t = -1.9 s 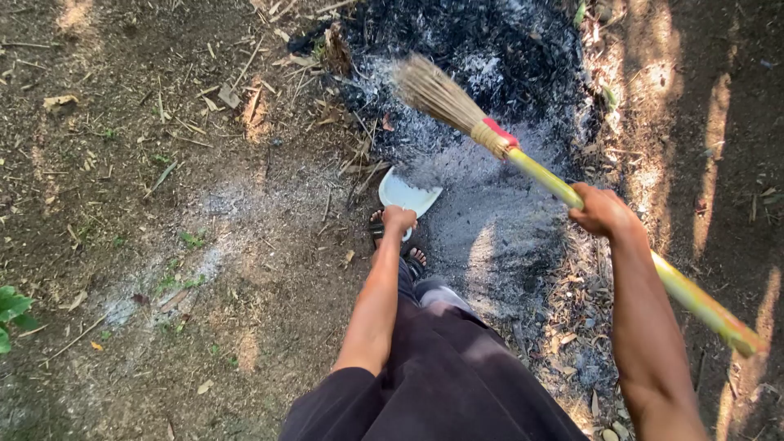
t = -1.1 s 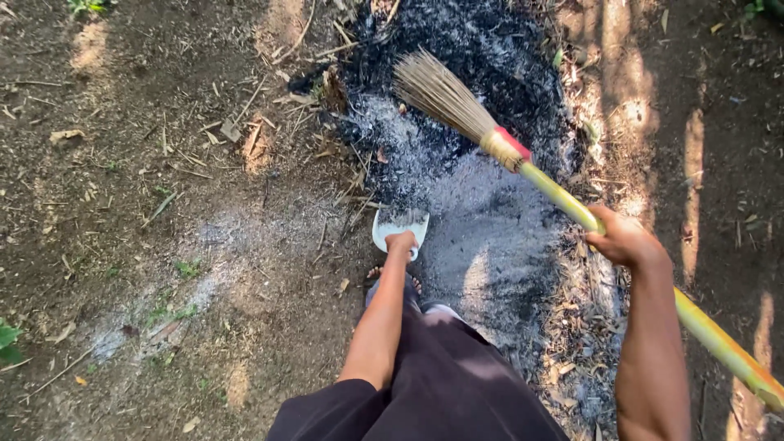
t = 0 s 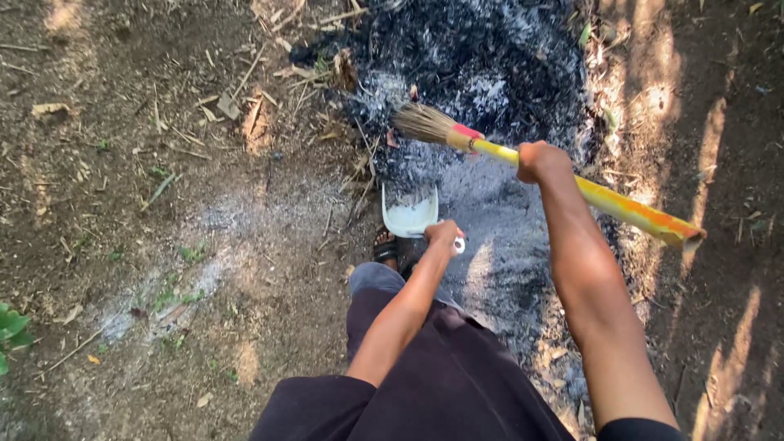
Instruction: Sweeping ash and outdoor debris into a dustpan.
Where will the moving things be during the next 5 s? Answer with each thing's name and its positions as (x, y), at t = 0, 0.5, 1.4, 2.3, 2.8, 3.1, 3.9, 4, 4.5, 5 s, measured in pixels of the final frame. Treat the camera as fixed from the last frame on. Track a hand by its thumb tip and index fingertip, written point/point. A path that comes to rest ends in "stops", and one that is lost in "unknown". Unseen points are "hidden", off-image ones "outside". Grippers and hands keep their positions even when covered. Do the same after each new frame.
stick broom with yellow bamboo handle: (521, 157) (520, 169) (515, 165) (514, 168) (526, 203) (551, 233) (562, 280) (555, 282) (588, 273) (529, 238)
white long-handled dustpan: (409, 211) (404, 205) (398, 197) (399, 181) (399, 188) (401, 195) (418, 226) (418, 225) (418, 218) (413, 206)
left hand: (457, 229)/(455, 227) (438, 222)/(439, 221) (439, 205)/(432, 205) (446, 189)/(444, 188) (430, 212)/(430, 211) (420, 224)/(420, 221) (407, 232)/(409, 231) (413, 229)/(412, 232) (424, 227)/(423, 228) (421, 228)/(420, 228)
right hand: (528, 175)/(524, 164) (530, 183)/(524, 173) (525, 178)/(515, 168) (524, 179)/(513, 169) (536, 208)/(524, 204) (562, 245)/(543, 230) (569, 287)/(558, 275) (566, 294)/(552, 280) (589, 268)/(583, 281) (534, 248)/(525, 239)

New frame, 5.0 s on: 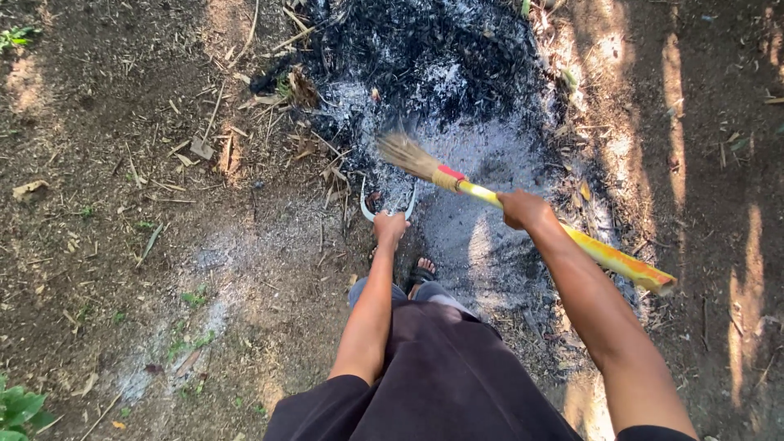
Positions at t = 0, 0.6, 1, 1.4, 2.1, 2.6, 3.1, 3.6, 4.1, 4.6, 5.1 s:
stick broom with yellow bamboo handle: (503, 202) (574, 239) (549, 243) (526, 242) (516, 209) (523, 232) (543, 180) (500, 201) (519, 217) (533, 209) (533, 210)
left hand: (400, 217)/(400, 218) (409, 223)/(405, 226) (389, 224)/(388, 228) (389, 222)/(389, 227) (379, 221)/(379, 225) (379, 221)/(379, 223) (379, 221)/(379, 226) (376, 217)/(373, 219) (371, 225)/(372, 229) (371, 219)/(368, 227) (376, 226)/(374, 232)
right hand: (510, 210)/(501, 204) (580, 252)/(570, 230) (560, 255)/(549, 242) (543, 250)/(522, 234) (523, 216)/(512, 204) (531, 240)/(514, 229) (562, 188)/(540, 180) (509, 210)/(504, 207) (530, 224)/(515, 213) (539, 217)/(528, 211) (543, 221)/(534, 217)

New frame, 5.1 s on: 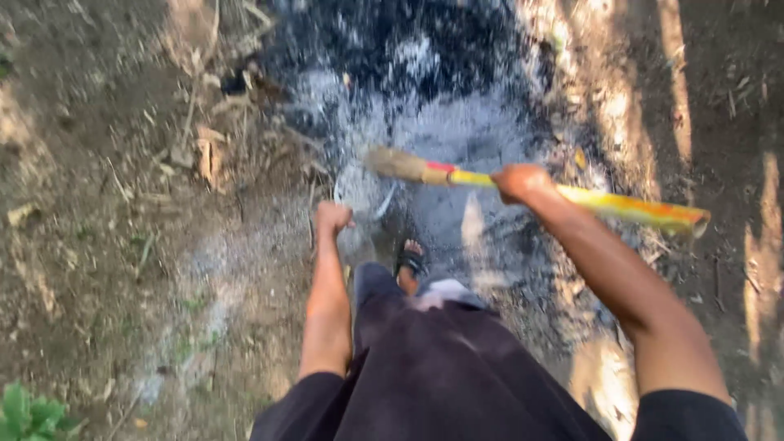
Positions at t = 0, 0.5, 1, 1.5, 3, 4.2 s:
stick broom with yellow bamboo handle: (500, 183) (472, 151) (491, 174) (496, 197) (410, 179) outside
white long-handled dustpan: (365, 191) (360, 195) (358, 201) (353, 204) (326, 219) (104, 439)
left hand: (345, 215)/(344, 221) (341, 218)/(346, 220) (347, 218)/(350, 224) (335, 230)/(337, 237) (336, 264)/(331, 271) (168, 410)/(171, 418)
right hand: (511, 194)/(502, 190) (467, 151)/(466, 151) (494, 181)/(491, 180) (503, 205)/(505, 199) (402, 183)/(405, 179) outside

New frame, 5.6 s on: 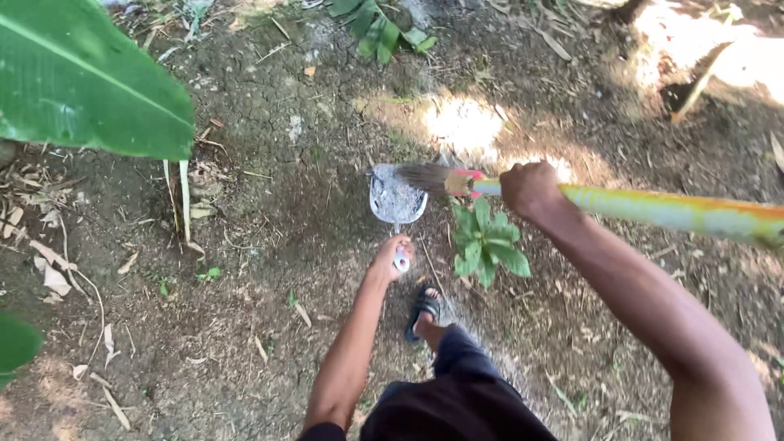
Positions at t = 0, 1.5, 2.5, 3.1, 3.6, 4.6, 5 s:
stick broom with yellow bamboo handle: (521, 189) outside outside outside outside outside outside
white long-handled dustpan: (398, 195) outside outside outside outside outside outside
left hand: (407, 235)/(400, 241) outside outside outside outside outside outside
right hand: (511, 192)/(522, 194) outside outside outside outside outside outside

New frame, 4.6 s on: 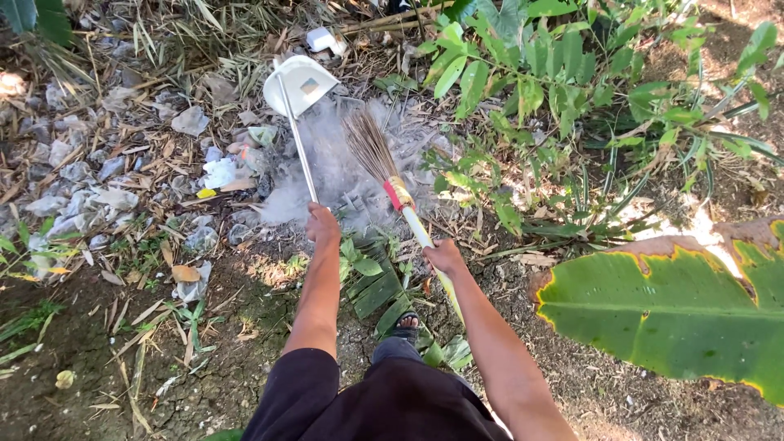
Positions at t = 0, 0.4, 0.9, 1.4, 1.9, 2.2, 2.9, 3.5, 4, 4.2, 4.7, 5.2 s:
stick broom with yellow bamboo handle: (418, 230) (418, 248) (459, 303) (530, 426) outside outside outside outside outside outside outside outside
white long-handled dustpan: (300, 88) (308, 126) (387, 195) (528, 286) outside outside outside outside outside outside outside outside
left hand: (321, 209)/(314, 211) (330, 235)/(316, 232) (384, 251)/(376, 243) (477, 323)/(473, 324) outside outside outside outside outside outside outside outside
right hand: (423, 252)/(424, 254) (421, 270)/(421, 272) (460, 327)/(459, 328) outside outside outside outside outside outside outside outside outside

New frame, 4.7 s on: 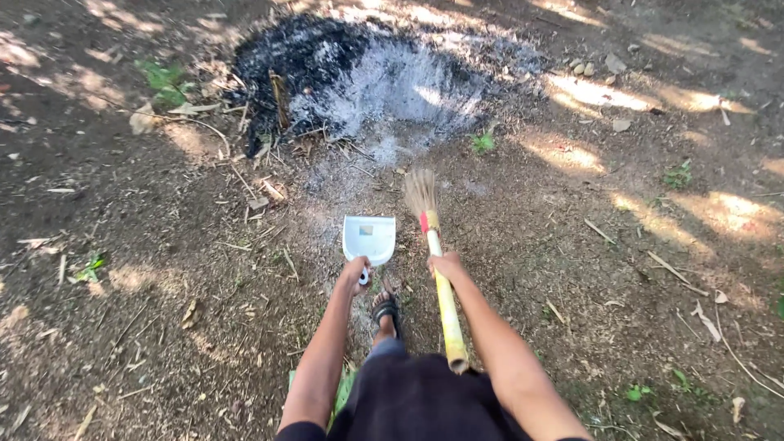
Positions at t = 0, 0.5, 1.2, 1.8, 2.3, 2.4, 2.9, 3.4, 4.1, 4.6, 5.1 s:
stick broom with yellow bamboo handle: (437, 260) (440, 186) (447, 122) (449, 94) (474, 34) (485, 39) (486, 64) (504, 37) (518, 45) (568, 42) (589, 35)
white long-handled dustpan: (369, 240) (372, 163) (402, 97) (412, 49) (418, 35) (421, 29) (442, 18) (453, 12) (478, 18) (486, 13) (486, 14)
left hand: (370, 261)/(369, 266) (377, 180)/(376, 184) (393, 112)/(396, 114) (396, 60)/(399, 62) (416, 40)/(416, 42) (421, 39)/(422, 39) (434, 26)/(436, 27) (450, 23)/(450, 25) (470, 24)/(469, 26) (482, 15)/(481, 18) (475, 13)/(472, 18)
right hand: (429, 262)/(430, 263) (433, 185)/(435, 191) (445, 111)/(446, 116) (448, 85)/(451, 88) (471, 29)/(469, 31) (483, 35)/(481, 38) (482, 61)/(484, 66) (502, 34)/(500, 39) (516, 45)/(516, 51) (563, 40)/(570, 46) (587, 35)/(588, 39)

